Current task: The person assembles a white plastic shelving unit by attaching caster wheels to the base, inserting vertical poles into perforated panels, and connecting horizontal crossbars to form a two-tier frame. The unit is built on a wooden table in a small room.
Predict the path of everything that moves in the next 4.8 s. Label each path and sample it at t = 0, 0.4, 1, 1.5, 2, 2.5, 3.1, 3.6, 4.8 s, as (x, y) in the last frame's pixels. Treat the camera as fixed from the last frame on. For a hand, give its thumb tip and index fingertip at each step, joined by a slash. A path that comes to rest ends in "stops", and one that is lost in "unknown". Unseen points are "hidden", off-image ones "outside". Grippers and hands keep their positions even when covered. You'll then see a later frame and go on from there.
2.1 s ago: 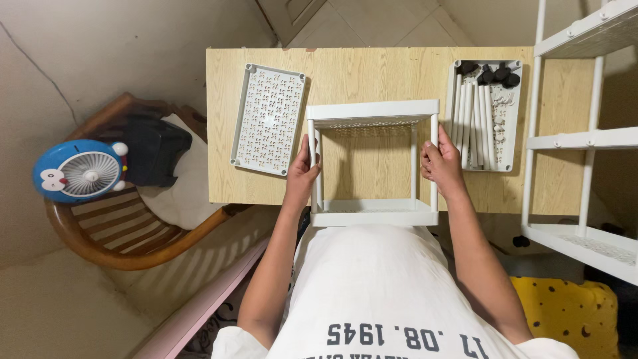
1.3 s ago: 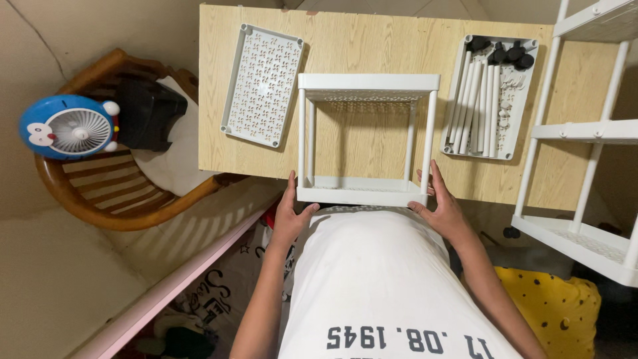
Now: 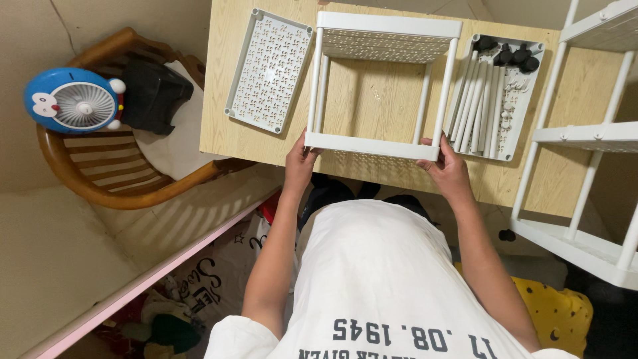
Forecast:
black caster wheel: (520, 56) (520, 56) (520, 56) (520, 56) (520, 56) (520, 56) (523, 60) (512, 64) (438, 169)
black caster wheel: (503, 57) (503, 57) (503, 57) (503, 57) (503, 57) (503, 57) (507, 54) (505, 54) (352, 159)
left hand: (320, 147)/(310, 127) (319, 144)/(310, 123) (319, 146)/(295, 122) (359, 157)/(360, 131) (444, 136)/(454, 115) (509, 79)/(525, 60) (501, 70)/(502, 57) (501, 65)/(500, 56) (355, 163)/(360, 151)
right hand: (416, 161)/(434, 129) (417, 157)/(433, 129) (415, 160)/(440, 127) (430, 165)/(452, 136) (486, 150)/(502, 132) (539, 97)/(550, 80) (524, 70)/(531, 56) (519, 70)/(521, 57) (434, 176)/(442, 164)

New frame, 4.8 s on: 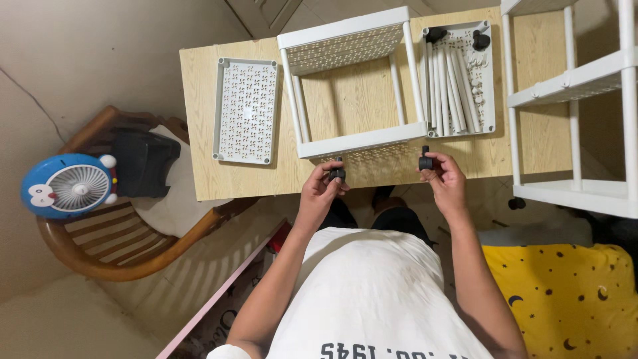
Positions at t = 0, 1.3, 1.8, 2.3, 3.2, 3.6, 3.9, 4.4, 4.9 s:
black caster wheel: (426, 162) (414, 149) stops
black caster wheel: (336, 175) (303, 183) (295, 174) (332, 170) (345, 148) stops
left hand: (340, 178)/(341, 165) (309, 190)/(294, 173) (298, 178)/(293, 166) (341, 175)/(338, 162) (357, 151)/(346, 140) stops
right hand: (423, 169)/(428, 155) (411, 159)/(426, 124) (416, 161)/(421, 119) (412, 168)/(420, 125) (412, 164)/(411, 126) (411, 160)/(415, 126) stops

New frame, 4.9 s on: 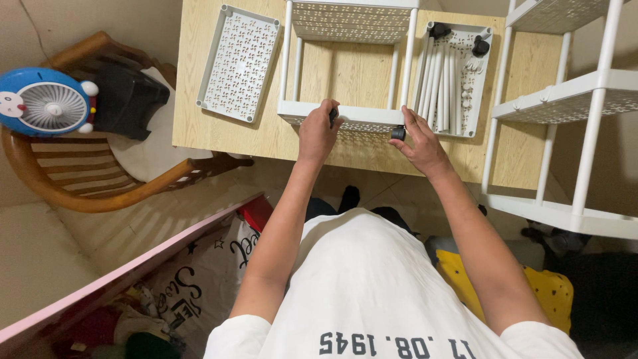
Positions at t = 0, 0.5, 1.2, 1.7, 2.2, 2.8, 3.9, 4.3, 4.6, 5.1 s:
white two-tier shelf frame: (347, 62) (346, 66) (334, 55) (336, 57) (338, 59) (340, 61) (339, 66) stops
black caster wheel: (398, 133) (376, 128) stops
black caster wheel: (333, 116) (325, 128) (267, 136) (272, 132) (270, 130) (273, 129) (275, 132) stops
left hand: (342, 119)/(335, 107) (334, 132)/(327, 119) (286, 143)/(267, 124) (288, 145)/(286, 129) (283, 143)/(282, 125) (287, 143)/(278, 124) (286, 144)/(277, 118) (288, 149)/(284, 111) stops
right hand: (390, 144)/(404, 106) (379, 152)/(398, 109) (292, 130)/(286, 108) (288, 140)/(291, 129) (289, 144)/(291, 129) (292, 143)/(292, 129) (294, 148)/(295, 108) stops

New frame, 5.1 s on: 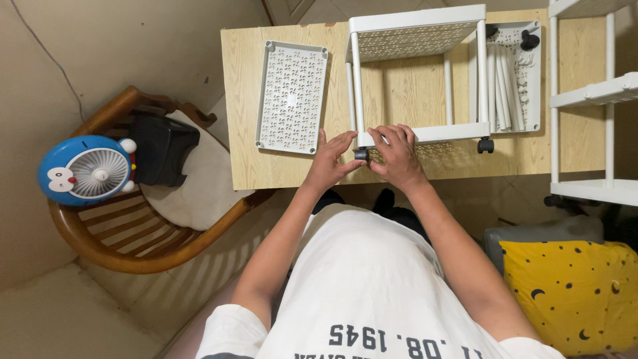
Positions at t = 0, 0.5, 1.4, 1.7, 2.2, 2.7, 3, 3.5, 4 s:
white two-tier shelf frame: (420, 78) (423, 76) (417, 72) (406, 53) (411, 50) (443, 45) (437, 46) (407, 56) (396, 75)
black caster wheel: (361, 155) (456, 132) stops
left hand: (365, 164)/(357, 133) (362, 169)/(353, 130) (351, 143)/(349, 126) (371, 133)/(358, 109) (405, 130)/(410, 103) (422, 130)/(427, 94) (401, 137)/(388, 104) (385, 126)/(389, 101) (388, 139)/(397, 115)
right hand: (370, 165)/(370, 130) (404, 150)/(401, 127) (426, 140)/(420, 116) (446, 119)/(442, 101) (492, 96)/(487, 63) (448, 127)/(442, 100) (448, 123)/(442, 103) (480, 105)/(485, 84) (449, 131)/(455, 115)

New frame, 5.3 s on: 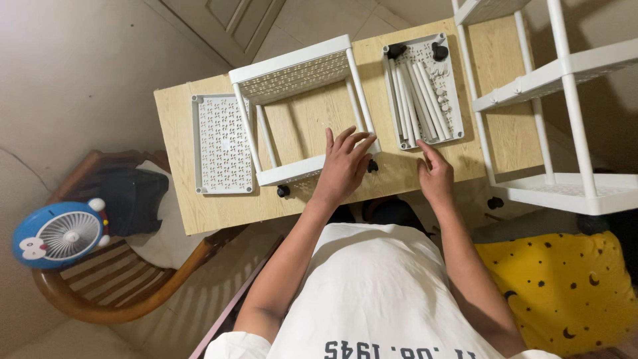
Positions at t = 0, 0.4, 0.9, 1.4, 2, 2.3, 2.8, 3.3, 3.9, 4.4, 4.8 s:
black caster wheel: (440, 52) (440, 52) (447, 49) (442, 56) (449, 58) (455, 69) (437, 109) (397, 170) (380, 176) stops
black caster wheel: (396, 51) (396, 51) hidden hidden hidden hidden (403, 80) (335, 169) (339, 174) (336, 172) (344, 171)
left hand: (369, 156)/(375, 135) (406, 100)/(410, 78) (403, 64)/(406, 52) (399, 62)/(403, 48) (403, 67)/(402, 57) (405, 60)/(403, 53) (400, 81)/(404, 71) (343, 172)/(339, 160) (343, 173)/(337, 169) (344, 177)/(336, 169) (344, 171)/(341, 162)
right hand: (420, 160)/(419, 140) (452, 109)/(456, 90) (445, 64)/(453, 46) (438, 70)/(444, 53) (442, 71)/(453, 57) (447, 80)/(457, 68) (429, 120)/(435, 104) (393, 177)/(398, 158) (384, 184)/(379, 166) (381, 182)/(379, 156) (383, 177)/(379, 147)

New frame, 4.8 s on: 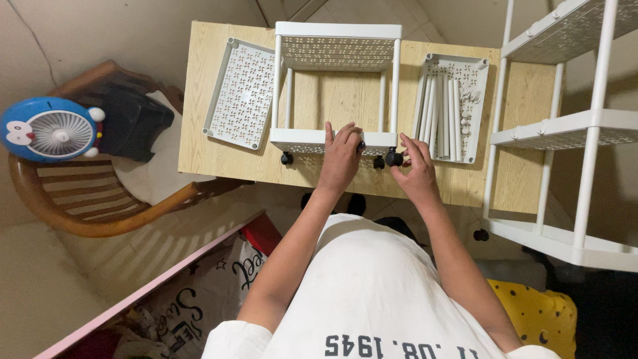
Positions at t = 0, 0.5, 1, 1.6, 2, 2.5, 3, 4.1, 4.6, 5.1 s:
white two-tier shelf frame: (336, 90) (335, 87) (336, 87) (335, 85) (333, 83) (337, 86) (348, 86) (356, 91) stops
black caster wheel: (360, 147) (359, 146) (359, 146) (358, 144) (356, 143) (329, 149) (292, 161) (300, 161) stops
left hand: (359, 147)/(360, 137) (358, 148)/(359, 137) (358, 148)/(360, 136) (358, 146)/(359, 135) (357, 143)/(357, 135) (335, 158)/(333, 141) (292, 162)/(291, 148) (294, 168)/(295, 158) (295, 167)/(296, 156) (295, 170)/(288, 126)
right hand: (393, 166)/(400, 135) (393, 167)/(397, 128) (393, 164)/(395, 127) (394, 164)/(395, 127) (393, 161)/(394, 126) (373, 162)/(372, 130) (296, 177)/(291, 155) (301, 169)/(300, 155) (301, 168)/(302, 153) (306, 171)/(312, 134)

